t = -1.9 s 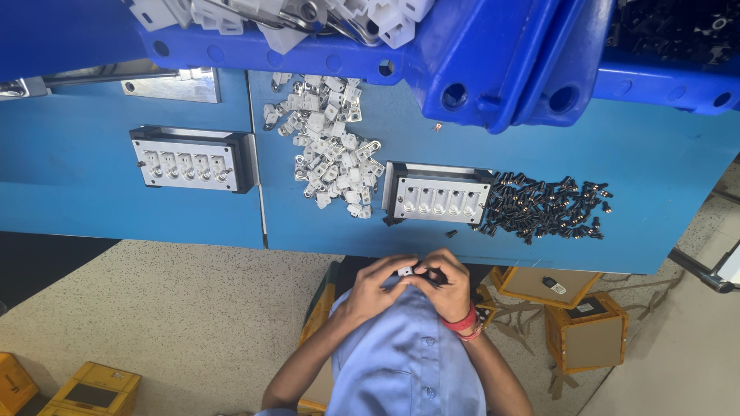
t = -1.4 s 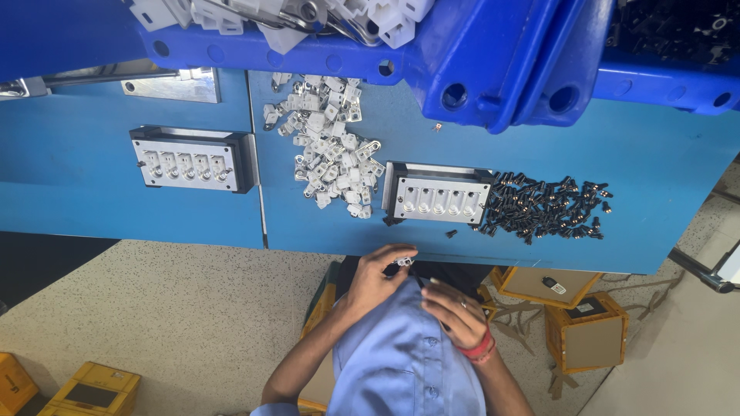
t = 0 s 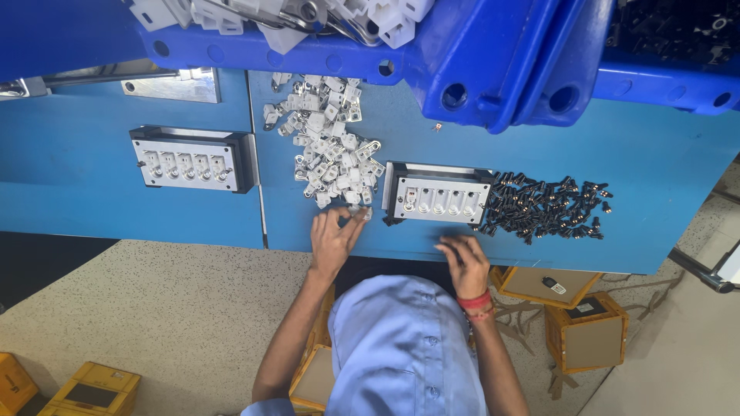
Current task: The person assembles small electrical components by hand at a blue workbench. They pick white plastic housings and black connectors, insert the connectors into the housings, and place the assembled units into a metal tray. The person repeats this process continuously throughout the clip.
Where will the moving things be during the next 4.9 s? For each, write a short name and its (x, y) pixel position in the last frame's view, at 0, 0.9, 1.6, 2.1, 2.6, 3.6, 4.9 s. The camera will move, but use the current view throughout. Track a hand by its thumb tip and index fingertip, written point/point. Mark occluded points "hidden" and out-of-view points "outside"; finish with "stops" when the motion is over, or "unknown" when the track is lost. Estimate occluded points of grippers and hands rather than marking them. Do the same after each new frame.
white plastic housing: (362, 213) (409, 261) (420, 234) (427, 199) stops
white plastic housing: hidden (354, 216) (354, 216) (361, 225) (368, 232) (414, 263) (441, 201)
left hand: (364, 223)/(364, 208) (410, 267)/(419, 250) (418, 241)/(424, 222) (389, 225)/(384, 207) (369, 240)/(367, 225) (417, 270)/(425, 252) (348, 227)/(359, 210)
right hand: (440, 246)/(443, 238) (437, 289)/(435, 282) (451, 295)/(454, 290) (484, 249)/(488, 239) (450, 264)/(454, 255) (432, 307)/(434, 299) (472, 242)/(478, 234)

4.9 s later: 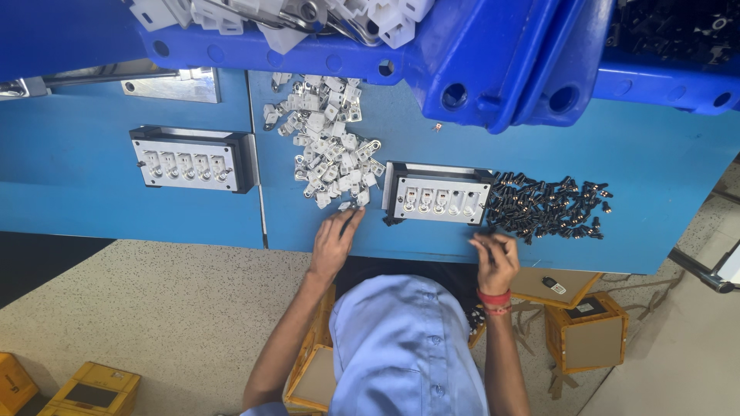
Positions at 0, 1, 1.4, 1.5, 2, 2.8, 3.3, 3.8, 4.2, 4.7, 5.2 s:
black tweezers: hidden (444, 285) hidden hidden hidden hidden (502, 251) (452, 291) hidden hidden hidden
white plastic housing: (347, 207) (409, 257) (411, 265) (412, 262) (416, 265) (458, 201) stops
white plastic housing: (363, 198) (363, 198) (363, 198) (363, 198) (363, 198) (362, 197) (376, 233) (424, 262) (415, 264) (417, 266) (472, 224)
left hand: (348, 226)/(359, 209) (405, 262)/(413, 246) (420, 273)/(427, 253) (421, 267)/(425, 251) (420, 274)/(428, 250) (351, 221)/(363, 199) (377, 236)/(370, 233) (421, 271)/(431, 253) (415, 270)/(425, 252) (418, 272)/(430, 254) (427, 244)/(428, 221)
right hand: (472, 242)/(478, 234) (424, 278)/(430, 270) (442, 265)/(441, 257) (443, 271)/(442, 261) (428, 295)/(428, 286) (460, 215)/(473, 197) (488, 240)/(499, 234) (435, 281)/(442, 270) (440, 270)/(441, 259) (432, 299)/(433, 294) (461, 233)/(475, 217)

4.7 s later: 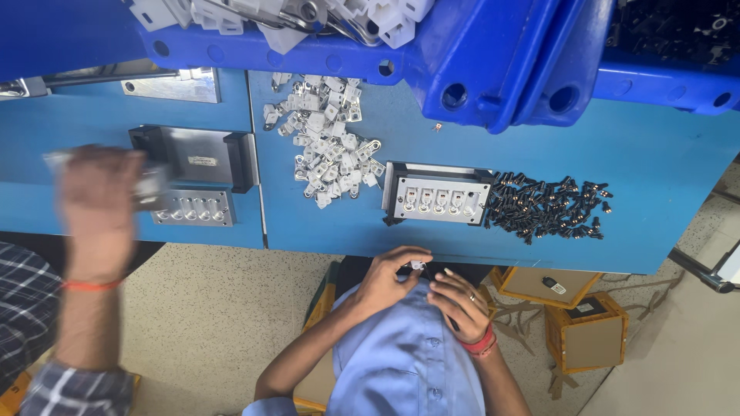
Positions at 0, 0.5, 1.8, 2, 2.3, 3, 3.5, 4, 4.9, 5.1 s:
five-slot metal tray: (190, 208) (190, 208) (189, 207) (197, 211) (409, 256) (440, 200) stops
black tweezers: hidden hidden (507, 259) (504, 260) (506, 268) (494, 241) (464, 263) (445, 276) (430, 274) (431, 278)
white plastic housing: (417, 266) (473, 224) hidden hidden hidden hidden hidden hidden hidden hidden
left hand: (419, 271)/(431, 253) (428, 244)/(429, 220) (220, 231)/(205, 189) (235, 228)/(225, 191) (416, 282)/(444, 221) (383, 179)/(395, 153) (376, 203)/(373, 186) (417, 267)/(419, 249) (413, 264)/(427, 248) (413, 257)/(422, 240)
right hand: (433, 299)/(434, 294) (462, 233)/(476, 217) (491, 250)/(500, 240) (491, 253)/(499, 243) (495, 258)/(501, 250) (480, 230)/(491, 226) (448, 258)/(453, 249) (424, 273)/(432, 262) (429, 292)/(429, 285) (433, 302)/(436, 296)

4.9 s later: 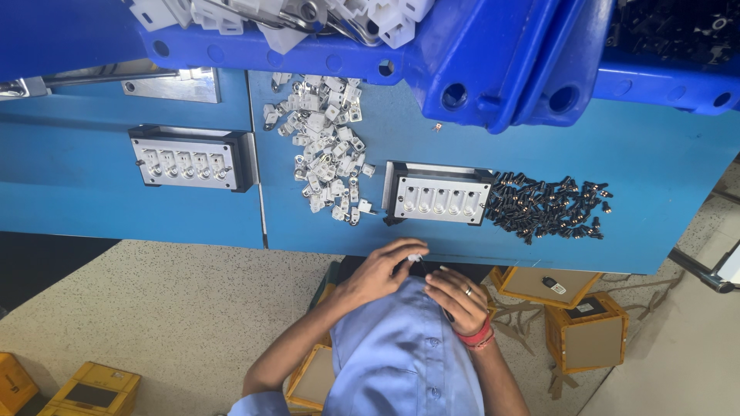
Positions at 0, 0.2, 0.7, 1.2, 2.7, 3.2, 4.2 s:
black tweezers: (429, 274) (430, 278) (494, 268) hidden (429, 275) (480, 263) (471, 252)
white plastic housing: (414, 258) (416, 251) (412, 198) stops
white plastic housing: (365, 207) (365, 207) (364, 208) (363, 209) (416, 259) (426, 199) (427, 199)
left hand: (412, 264)/(427, 248) (413, 257)/(422, 240) (394, 209)/(389, 189) (371, 218)/(358, 199) (412, 264)/(426, 246) (427, 214)/(423, 187) (399, 207)/(393, 190)
right hand: (428, 292)/(428, 285) (433, 302)/(435, 296) (497, 265)/(495, 263) (480, 231)/(484, 225) (433, 296)/(433, 291) (485, 271)/(488, 265) (461, 244)/(469, 235)

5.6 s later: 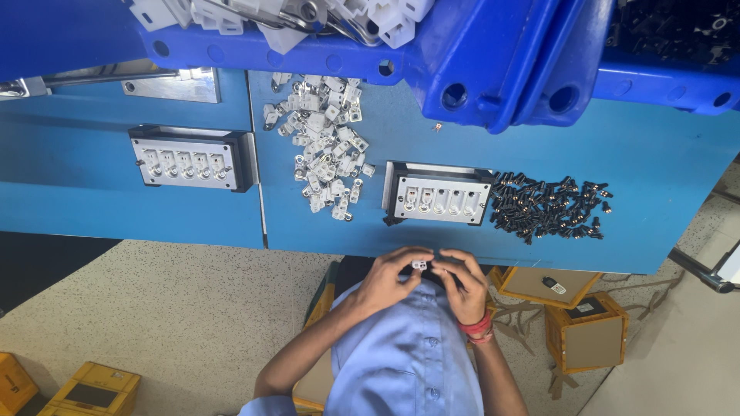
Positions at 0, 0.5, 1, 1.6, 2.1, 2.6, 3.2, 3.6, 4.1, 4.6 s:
black tweezers: hidden (434, 275) (468, 266) (495, 225) (479, 254) (472, 257) (457, 280) (445, 298) (468, 291) (488, 285)
white plastic housing: (419, 266) (421, 256) (440, 203) stops
white plastic housing: (340, 213) (340, 213) (340, 213) (340, 212) (352, 226) (363, 240) (421, 262) (421, 261) (440, 232) (460, 202)
left hand: (421, 271)/(430, 255) (425, 268)/(435, 249) (444, 217)/(443, 197) (357, 225)/(346, 214) (356, 220)/(352, 218) (371, 242)/(363, 235) (423, 267)/(429, 250) (424, 267)/(432, 251) (422, 276)/(444, 260) (462, 210)/(463, 188)
right hand: (437, 271)/(438, 262) (436, 296)/(438, 293) (475, 294)/(476, 292) (491, 214)/(496, 197) (456, 242)/(475, 235) (452, 252)/(457, 242) (443, 262)/(444, 254) (439, 300)/(440, 296) (438, 298)/(440, 293) (493, 295)/(501, 292)

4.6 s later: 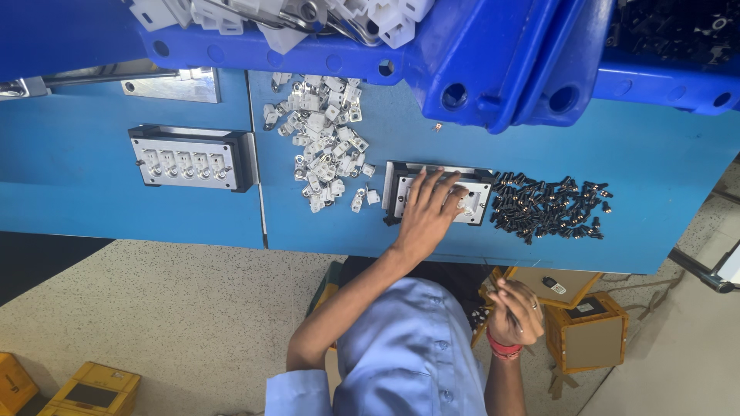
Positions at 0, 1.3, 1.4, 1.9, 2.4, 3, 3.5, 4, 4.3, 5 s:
five-slot metal tray: (439, 200) (439, 200) (439, 200) (439, 200) (439, 200) (439, 200) (439, 200) (430, 233) (369, 237) (109, 168)
black tweezers: (488, 285) (453, 311) (446, 311) (443, 293) (439, 275) (462, 281) (490, 215) (489, 232) (489, 242) (488, 266)
white plastic housing: (411, 198) (411, 198) (411, 198) (411, 198) (411, 198) (411, 198) (411, 198) (395, 230) hidden hidden
white plastic housing: (426, 199) (426, 199) (426, 199) (426, 199) (426, 199) (426, 199) (426, 199) (412, 233) hidden hidden
white plastic housing: (441, 200) (441, 200) (441, 200) (441, 200) (441, 200) (441, 200) (441, 200) (430, 234) hidden hidden
white plastic housing: (459, 202) (458, 201) (458, 201) (458, 201) (458, 201) (458, 201) (458, 201) (447, 236) hidden hidden
white plastic housing: (357, 202) (422, 265) (429, 271) (425, 262) (423, 259) (445, 263) (473, 203) (465, 237) hidden hidden
left hand: (461, 211)/(462, 188) (423, 271)/(426, 254) (428, 277)/(434, 259) (426, 267)/(434, 252) (425, 266)/(435, 249) (440, 289)/(446, 244) (425, 225)/(429, 212) (417, 247)/(421, 237) (349, 244)/(350, 237) (85, 181)/(113, 162)
right hand: (493, 295)/(501, 292) (443, 287)/(454, 286) (438, 288)/(444, 286) (452, 280)/(451, 275) (443, 296)/(445, 294) (449, 279)/(456, 265) (467, 214)/(488, 193) (449, 251)/(474, 225) (440, 273)/(462, 233) (478, 255)/(480, 243)

